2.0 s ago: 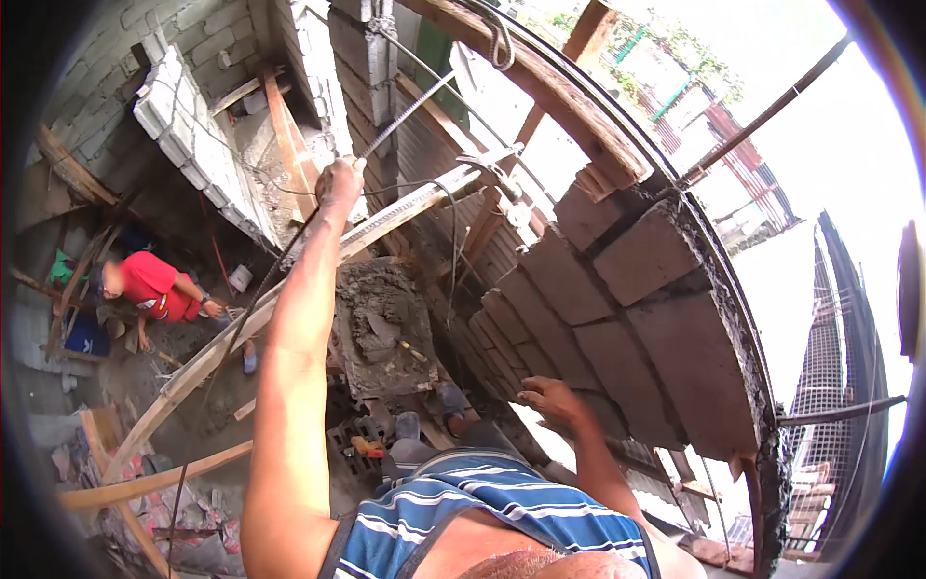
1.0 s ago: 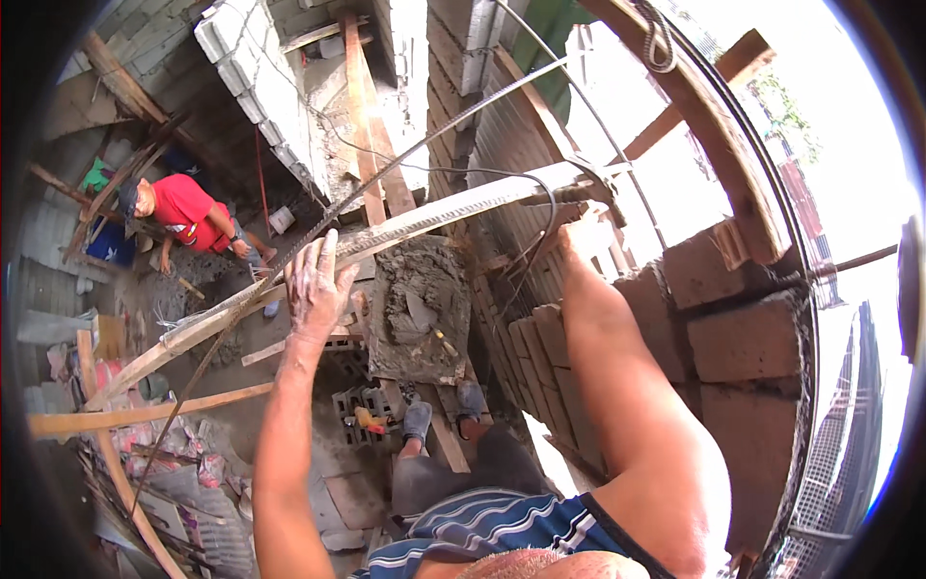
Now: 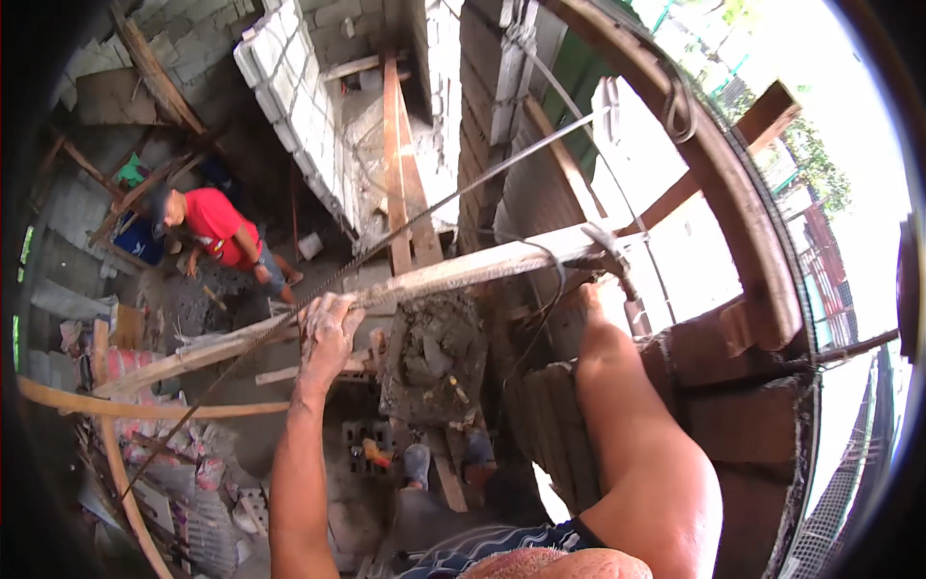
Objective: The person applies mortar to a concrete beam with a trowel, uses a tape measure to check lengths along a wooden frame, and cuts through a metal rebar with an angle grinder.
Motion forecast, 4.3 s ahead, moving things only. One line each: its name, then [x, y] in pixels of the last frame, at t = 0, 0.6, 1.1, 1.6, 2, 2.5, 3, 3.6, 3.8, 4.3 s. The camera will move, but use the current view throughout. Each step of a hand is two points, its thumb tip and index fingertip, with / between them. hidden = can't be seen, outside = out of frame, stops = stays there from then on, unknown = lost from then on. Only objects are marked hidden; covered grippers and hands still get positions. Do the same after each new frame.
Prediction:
yellow and teal tape measure: hidden [551, 363] [512, 375] [445, 392] [468, 400] [530, 396] [521, 509] [602, 246] [609, 186] [599, 119]
left hand: [354, 314]/[348, 299] [375, 302]/[368, 294] [412, 369]/[414, 352] [425, 394]/[428, 364] [438, 397]/[446, 352] [491, 310]/[492, 289] unknown
right hand: [590, 281]/[596, 281] [539, 366]/[566, 357] [447, 413]/[477, 356] [439, 434]/[453, 384] [465, 436]/[472, 370] [497, 412]/[548, 329] [516, 437]/[531, 402] [600, 240]/[595, 212] [612, 180]/[610, 161] [597, 115]/[594, 102]

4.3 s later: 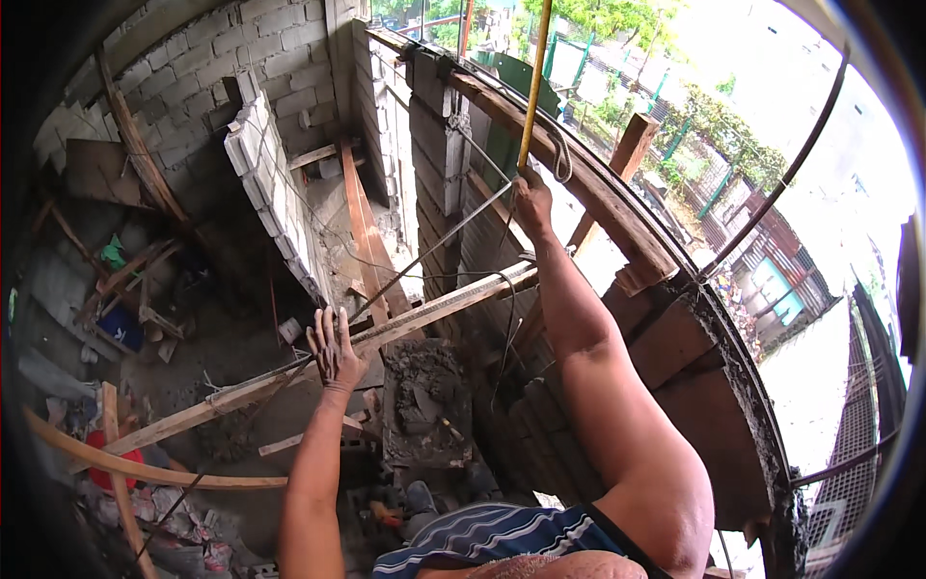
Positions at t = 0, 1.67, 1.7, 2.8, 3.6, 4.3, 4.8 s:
yellow and teal tape measure: [522, 178] [492, 226] [491, 228] [528, 190] stops
left hand: [374, 338]/[343, 305] [508, 83]/[506, 98] [509, 81]/[507, 96] [423, 330]/[407, 305] [423, 323]/[407, 313] stops
right hand: [520, 176]/[518, 167] [485, 226]/[491, 207] [484, 231]/[490, 212] [526, 182]/[527, 174] stops

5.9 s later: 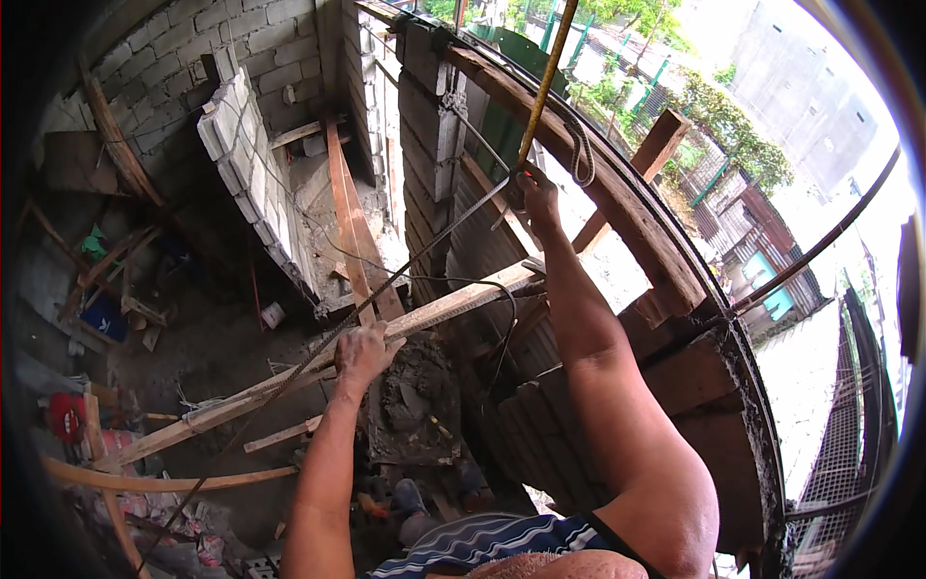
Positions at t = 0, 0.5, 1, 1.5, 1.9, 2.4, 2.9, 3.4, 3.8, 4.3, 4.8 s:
long steel rebar rod: [330, 334] [330, 334] [330, 334] [330, 334] [330, 334] [330, 334] [330, 334] [330, 334] [330, 334] [330, 334] [302, 361]
yellow and teal tape measure: [522, 178] [526, 180] [525, 180] [525, 179] [526, 178] [522, 213] [437, 454] [445, 450] [394, 453] [309, 430] [304, 425]
left hand: [402, 337]/[382, 328] [402, 337]/[382, 328] [402, 337]/[384, 328] [401, 339]/[383, 327] [402, 338]/[384, 328] [414, 337]/[387, 322] [374, 345]/[371, 311] [433, 433]/[404, 384] [410, 467]/[381, 416] [332, 436]/[316, 400] [324, 426]/[311, 392]
right hand: [519, 170]/[521, 159] [525, 169]/[522, 158] [523, 169]/[523, 157] [524, 169]/[524, 158] [525, 168]/[524, 156] [505, 217]/[508, 201] [442, 455]/[436, 428] [435, 451]/[431, 448] [430, 378]/[429, 379] [471, 229]/[461, 231] [451, 239]/[445, 243]

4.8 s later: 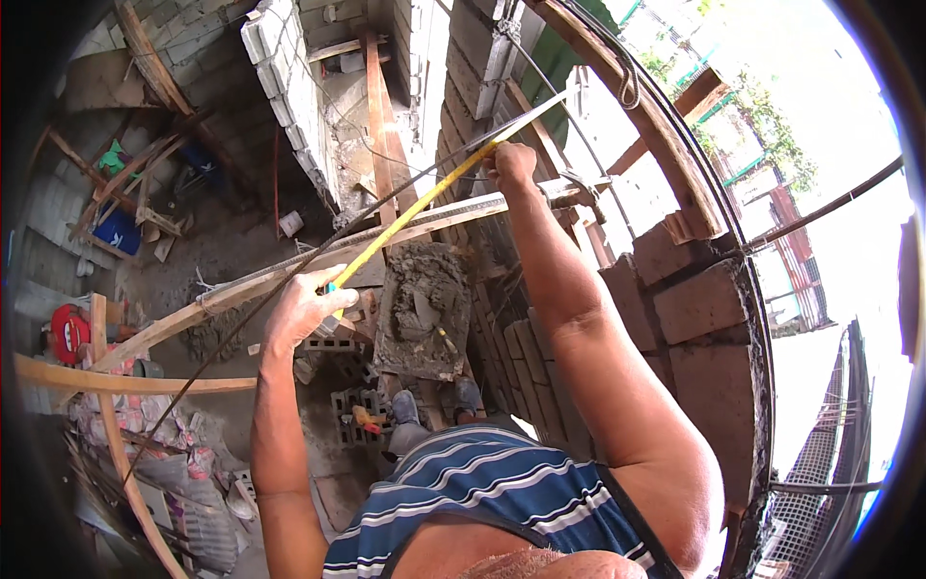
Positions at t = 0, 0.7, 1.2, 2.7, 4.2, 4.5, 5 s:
long steel rebar rod: [333, 239] [302, 264] [269, 303] [272, 305] stops
yellow and teal tape measure: [327, 300] [309, 296] [257, 328] [238, 358] [247, 352] stops
left hand: [352, 294]/[341, 263] [324, 296]/[316, 263] [264, 312]/[261, 294] [244, 340]/[243, 330] [254, 337]/[255, 327] stops
right hand: [495, 143]/[489, 145] [494, 144]/[488, 147] [448, 154]/[440, 164] [416, 176]/[413, 183] stops

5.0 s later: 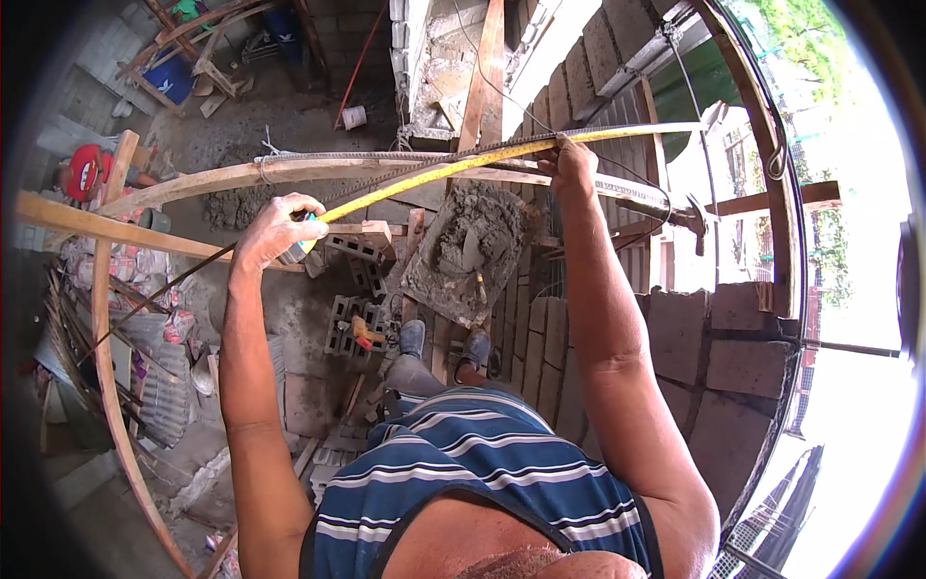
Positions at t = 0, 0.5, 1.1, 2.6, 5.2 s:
yellow and teal tape measure: [299, 239] [301, 239] [325, 249] [820, 261] hidden
left hand: [321, 229]/[320, 214] [322, 230]/[321, 215] [349, 241]/[343, 202] [507, 243]/[514, 221] [373, 416]/[360, 410]
right hand: [558, 130]/[550, 133] [557, 131]/[549, 134] [586, 137]/[585, 139] [818, 250]/[823, 242] [704, 306]/[717, 288]

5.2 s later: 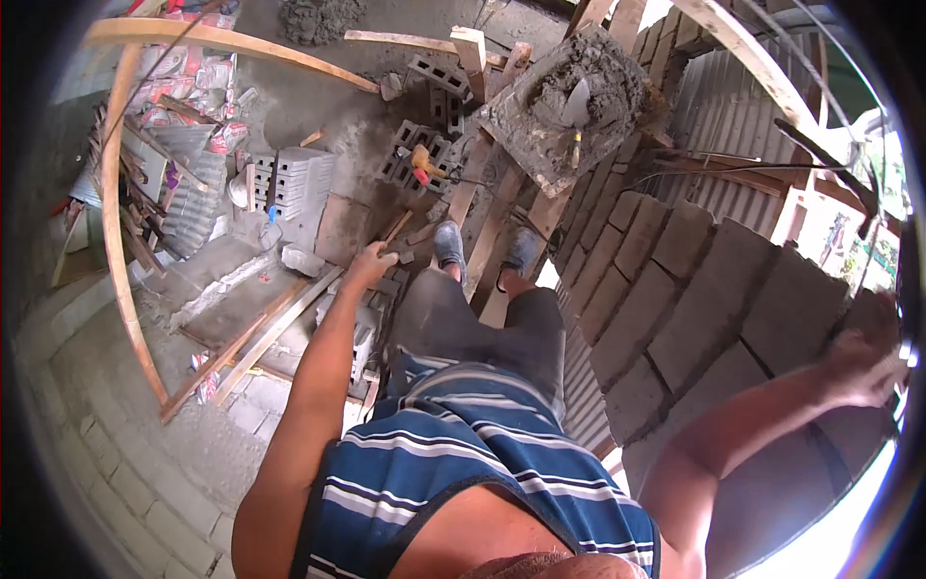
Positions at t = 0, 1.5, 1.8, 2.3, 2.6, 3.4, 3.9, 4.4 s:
red angle grinder: [421, 175] [421, 175] [421, 175] [421, 175] [421, 175] [371, 153] [399, 197] [311, 202]
black power cord: [499, 203] [492, 230] [470, 234] [472, 260] [456, 245] [345, 261] [364, 257] [335, 323]
left hand: [394, 252]/[382, 241] [554, 287]/[550, 280] [544, 313]/[546, 302] [459, 240]/[471, 245] [382, 229]/[391, 228] [333, 268]/[357, 262] [347, 201]/[354, 204] [301, 246]/[313, 250]
right hand: [885, 305]/[903, 293] [502, 257]/[506, 256] [485, 244]/[494, 241] [518, 298]/[519, 302] [519, 296]/[520, 293] [326, 206]/[323, 209] [384, 291]/[379, 281] [395, 202]/[390, 231]

